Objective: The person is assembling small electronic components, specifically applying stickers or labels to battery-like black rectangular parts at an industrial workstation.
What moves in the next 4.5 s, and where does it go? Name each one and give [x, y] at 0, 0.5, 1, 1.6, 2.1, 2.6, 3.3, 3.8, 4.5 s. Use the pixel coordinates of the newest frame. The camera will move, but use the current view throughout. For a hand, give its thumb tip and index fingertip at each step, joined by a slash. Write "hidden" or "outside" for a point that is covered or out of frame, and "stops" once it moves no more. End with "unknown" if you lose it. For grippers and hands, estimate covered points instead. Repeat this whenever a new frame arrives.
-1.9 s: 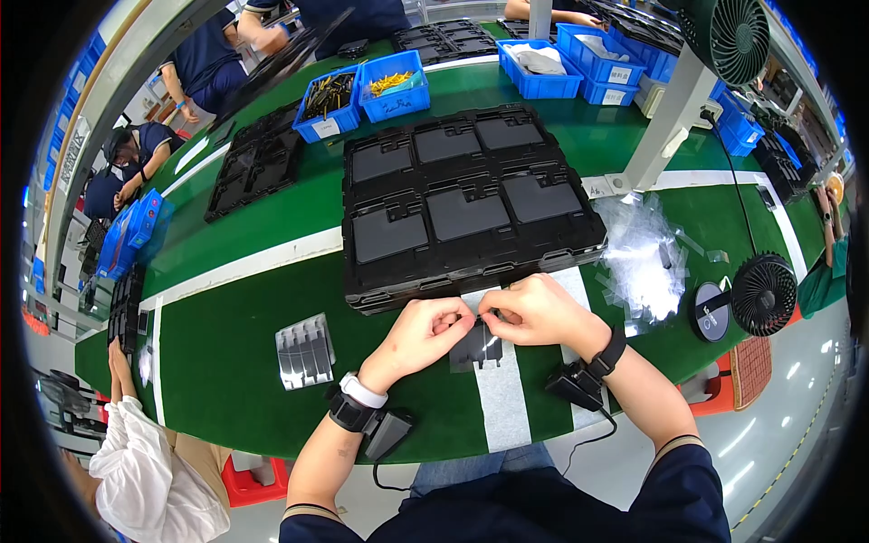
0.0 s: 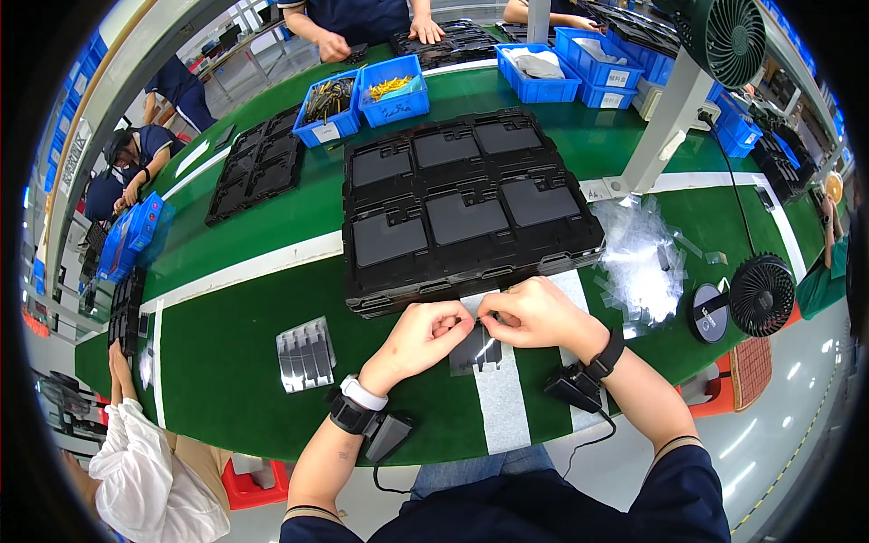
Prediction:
right hand: [488, 322]/[492, 318] [488, 322]/[492, 318] [488, 323]/[491, 318] [489, 321]/[489, 316] [488, 323]/[486, 317] [423, 394]/[396, 377] [433, 406]/[397, 384] [431, 409]/[403, 385] [430, 401]/[410, 374]

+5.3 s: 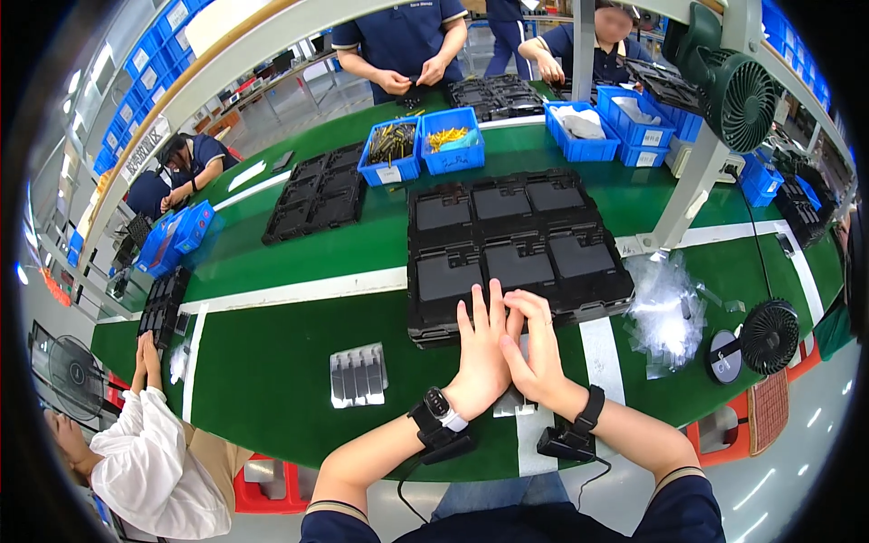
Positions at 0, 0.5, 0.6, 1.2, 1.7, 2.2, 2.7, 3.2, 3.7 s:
left hand: [511, 341]/[511, 295] [513, 350]/[513, 300] [516, 357]/[513, 309] stops
right hand: [504, 340]/[508, 300] [493, 342]/[500, 300] [495, 339]/[499, 299] [493, 338]/[487, 303] [492, 341]/[487, 309] [494, 340]/[489, 313] stops

